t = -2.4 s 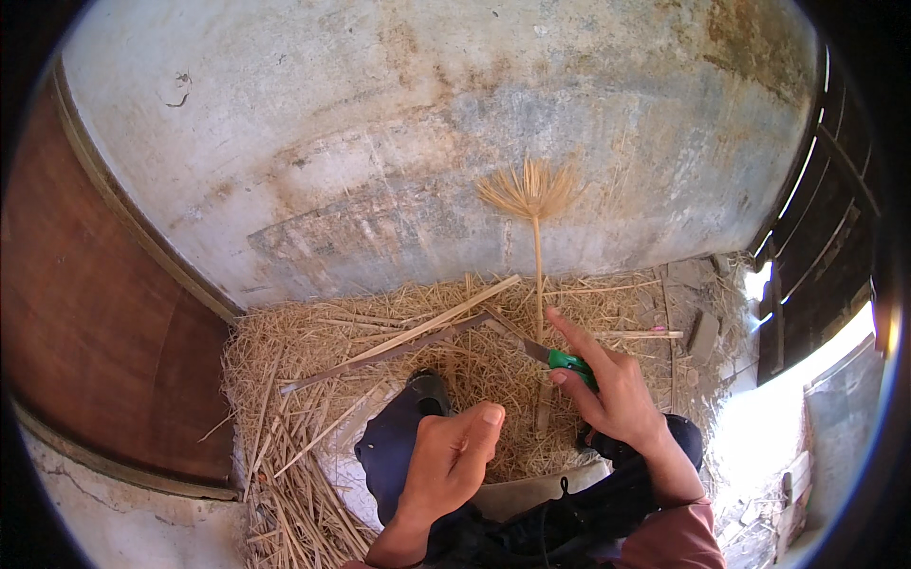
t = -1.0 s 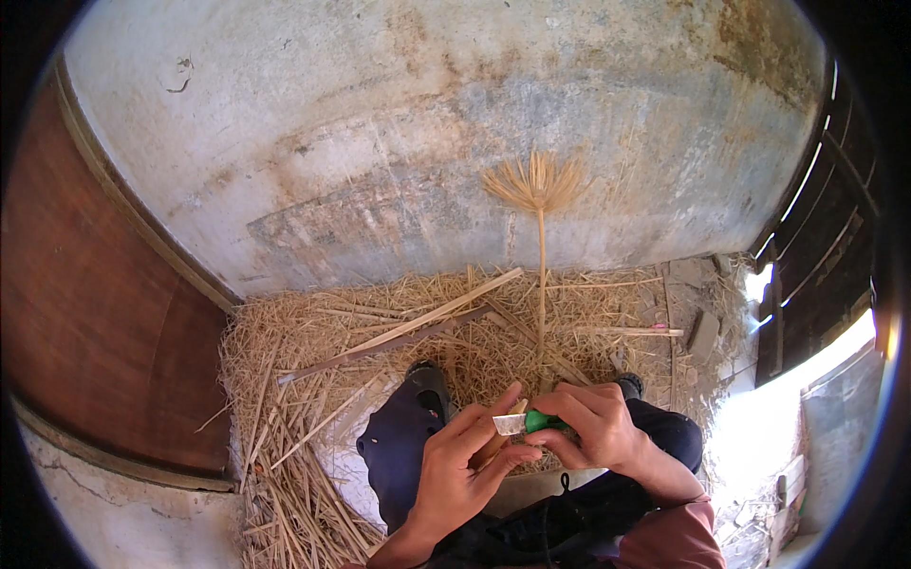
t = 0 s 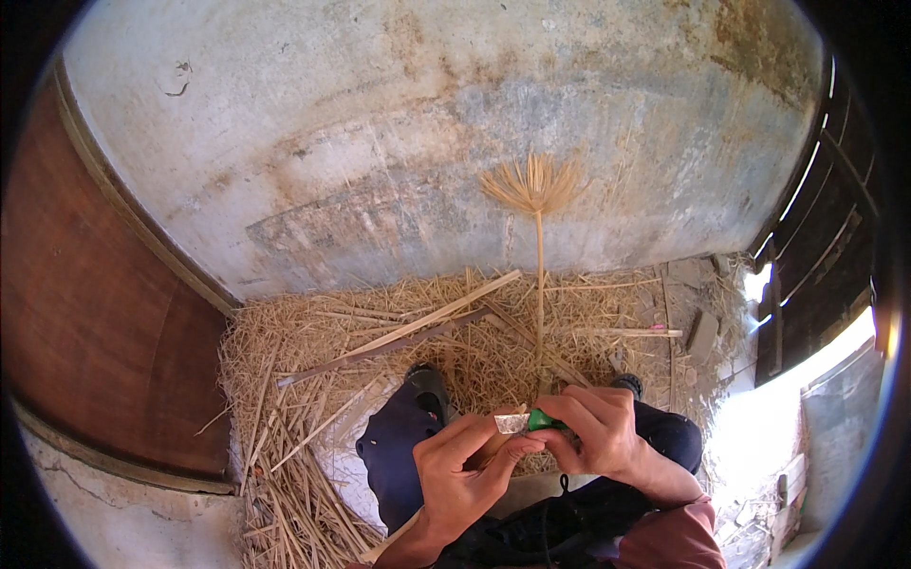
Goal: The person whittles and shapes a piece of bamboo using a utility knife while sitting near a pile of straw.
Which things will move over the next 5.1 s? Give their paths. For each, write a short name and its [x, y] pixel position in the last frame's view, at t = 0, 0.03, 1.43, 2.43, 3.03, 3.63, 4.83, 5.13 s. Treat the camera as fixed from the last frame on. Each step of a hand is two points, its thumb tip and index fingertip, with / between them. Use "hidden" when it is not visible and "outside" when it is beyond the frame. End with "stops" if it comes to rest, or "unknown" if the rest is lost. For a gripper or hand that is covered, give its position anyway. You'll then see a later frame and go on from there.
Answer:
green utility knife: [542, 420] [542, 420] [539, 419] [542, 418] [544, 420] [543, 424] [547, 418] [564, 396]
left hand: [540, 439]/[516, 426] [539, 440]/[516, 426] [541, 431]/[512, 409] [542, 434]/[512, 430] [545, 439]/[509, 438] stops
right hand: [533, 435]/[538, 403] [533, 435]/[538, 402] [529, 438]/[537, 405] [531, 434]/[538, 402] [534, 436]/[539, 405] [531, 438]/[541, 405] [536, 434]/[542, 404] [543, 412]/[556, 384]

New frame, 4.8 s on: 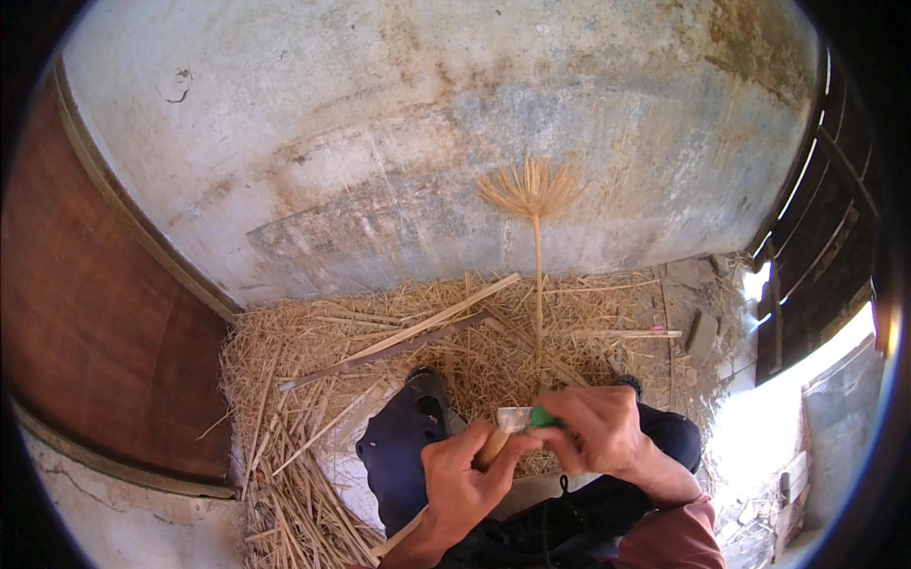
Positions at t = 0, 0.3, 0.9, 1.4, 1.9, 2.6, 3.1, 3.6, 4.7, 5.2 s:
green utility knife: [544, 417] [560, 395] [546, 392] [582, 355] [546, 409] [543, 410] [541, 411] [549, 407] [551, 409] [543, 425]
tapered bamboo stick: [490, 450] [485, 448] [491, 421] [487, 398] [489, 433] [489, 437] [492, 438] [496, 438] [503, 443] [497, 440]
left hand: [534, 436]/[505, 445] [528, 441]/[508, 443] [522, 406]/[508, 412] [498, 388]/[501, 403] [536, 437]/[505, 424] [532, 429]/[509, 428] [533, 427]/[509, 429] [544, 426]/[516, 432] [543, 436]/[524, 431] [530, 442]/[517, 430]
right hand: [534, 433]/[539, 402] [540, 410]/[553, 383] [538, 403]/[542, 381] [569, 367]/[574, 347] [529, 428]/[539, 393] [530, 427]/[538, 394] [531, 426]/[535, 394] [532, 424]/[539, 390] [530, 424]/[541, 393] [524, 443]/[531, 408]

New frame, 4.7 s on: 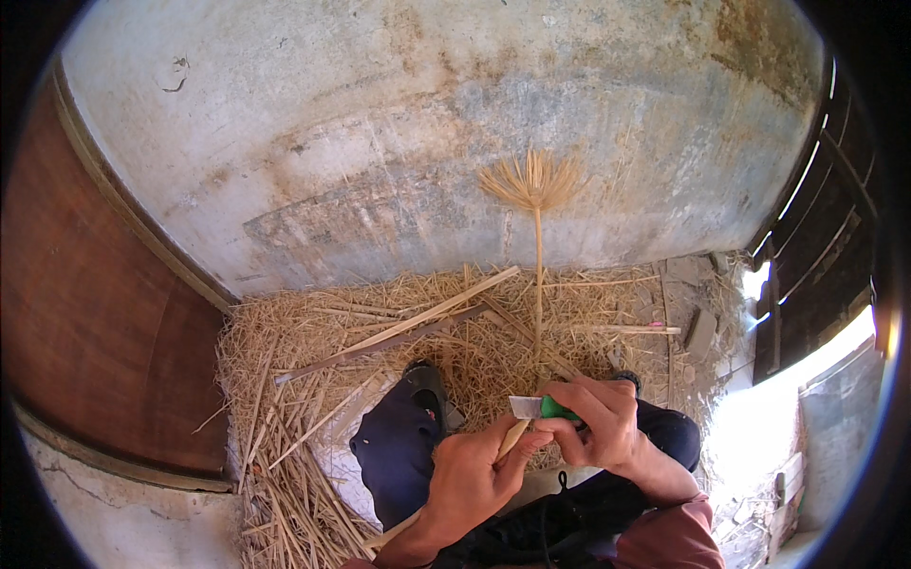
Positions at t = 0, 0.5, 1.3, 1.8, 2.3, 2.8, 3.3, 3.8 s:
green utility knife: [555, 408] [546, 425] [546, 418] [566, 401] [571, 376] [538, 410] [540, 407] [550, 404]
tapered bamboo stick: [505, 442] [499, 439] [503, 440] [498, 428] [500, 420] [492, 428] stops
left hand: [546, 435]/[526, 429] [533, 442]/[520, 428] [542, 437]/[531, 436] [521, 433]/[519, 428] [518, 427]/[516, 428] [521, 421]/[508, 421] [521, 418]/[512, 421] [539, 436]/[513, 424]
right hand: [533, 423]/[545, 392] [527, 442]/[534, 407] [532, 427]/[541, 399] [532, 420]/[537, 394] [545, 394]/[552, 369] [522, 424]/[534, 396] [527, 420]/[539, 393] [528, 418]/[540, 389]

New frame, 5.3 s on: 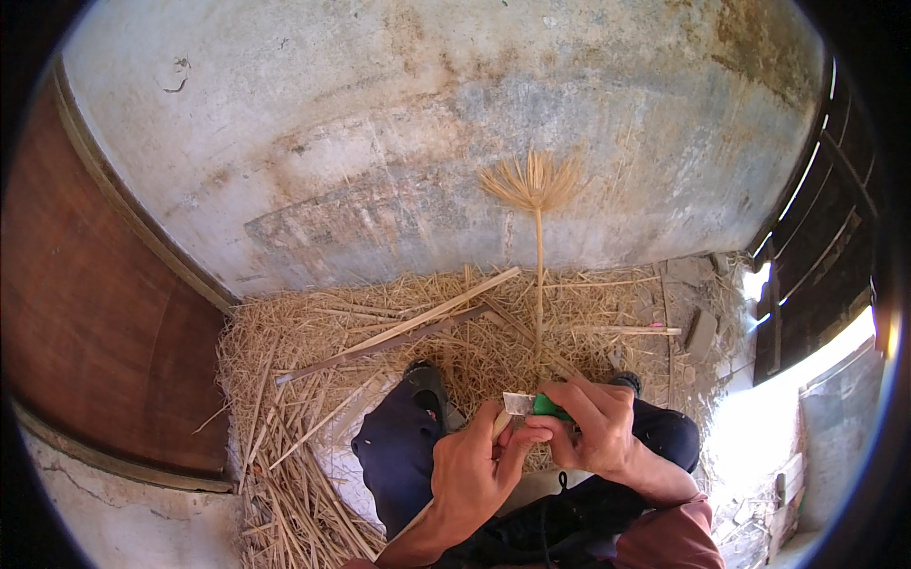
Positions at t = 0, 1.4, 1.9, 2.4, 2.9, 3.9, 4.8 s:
green utility knife: [548, 405] [552, 378] [565, 381] [545, 410] [543, 413] [545, 407] [547, 419]
tapered bamboo stick: [498, 427] [508, 389] [504, 404] [497, 433] stops
left hand: [538, 426]/[508, 426] [515, 390]/[515, 407] [506, 403]/[514, 421] [550, 435]/[519, 423] [548, 432]/[523, 419] [547, 423]/[524, 429] [556, 448]/[504, 460]
right hand: [535, 419]/[543, 392] [545, 389]/[557, 370] [551, 395]/[557, 369] [531, 429]/[536, 394] [534, 429]/[539, 396] [537, 421]/[538, 391] [531, 438]/[540, 403]

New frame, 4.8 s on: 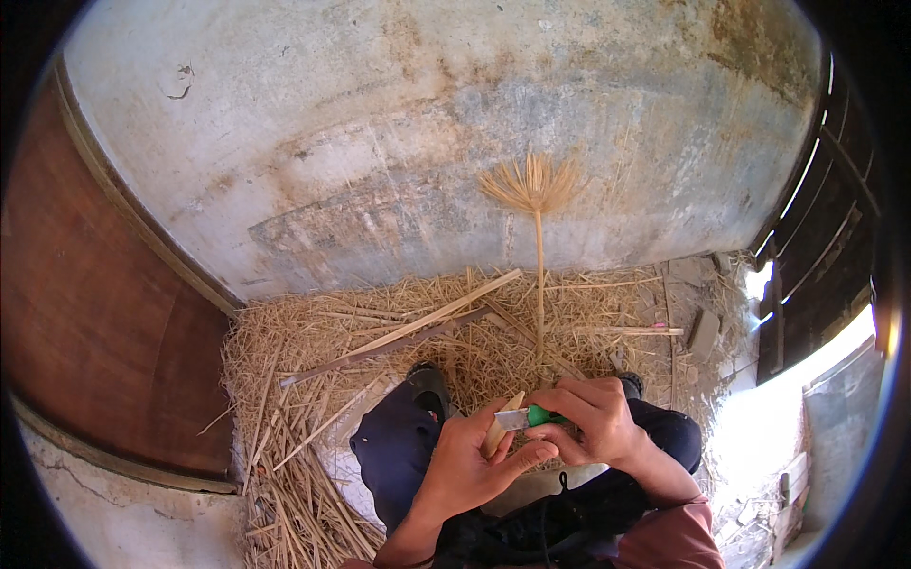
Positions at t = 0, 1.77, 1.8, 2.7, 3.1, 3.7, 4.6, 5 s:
green utility knife: [542, 415] [543, 413] [544, 412] [546, 406] [580, 369] [539, 417] stops
left hand: [552, 445]/[500, 457] [550, 431]/[518, 438] [550, 431]/[521, 434] [541, 423]/[521, 425] [532, 426]/[513, 436] [538, 443]/[517, 421] [541, 443]/[529, 433] [541, 434]/[518, 438]
right hand: [527, 434]/[535, 400] [531, 425]/[536, 395] [531, 425]/[536, 394] [533, 419]/[536, 389] [558, 377]/[567, 352] [518, 435]/[528, 402] [522, 435]/[527, 401] [527, 425]/[533, 397]

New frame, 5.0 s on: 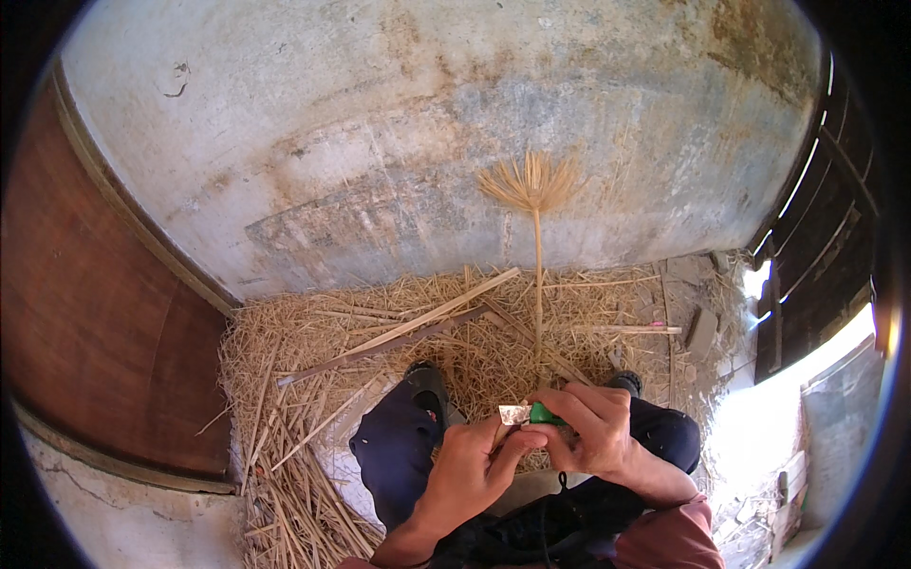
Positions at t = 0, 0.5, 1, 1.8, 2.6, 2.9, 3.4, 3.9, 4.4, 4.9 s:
green utility knife: [544, 414] [543, 417] [565, 393] [537, 415] [559, 384] [559, 359] [555, 375] [538, 404] stops
tapered bamboo stick: [500, 435] [498, 440] [495, 435] [490, 436] [487, 428] [496, 420] [487, 398] [484, 437] stops
left hand: [542, 435]/[519, 439] [543, 440]/[519, 440] [527, 431]/[522, 436] [539, 439]/[522, 442] [537, 439]/[512, 432] [517, 423]/[502, 409] [494, 396]/[480, 393] [525, 439]/[502, 421] [528, 428]/[506, 421] [529, 428]/[503, 436]
right hand: [528, 426]/[534, 398] [525, 433]/[531, 401] [538, 413]/[548, 383] [524, 432]/[529, 398] [537, 400]/[545, 374] [550, 372]/[560, 354] [551, 389]/[559, 368] [523, 424]/[531, 394] stops

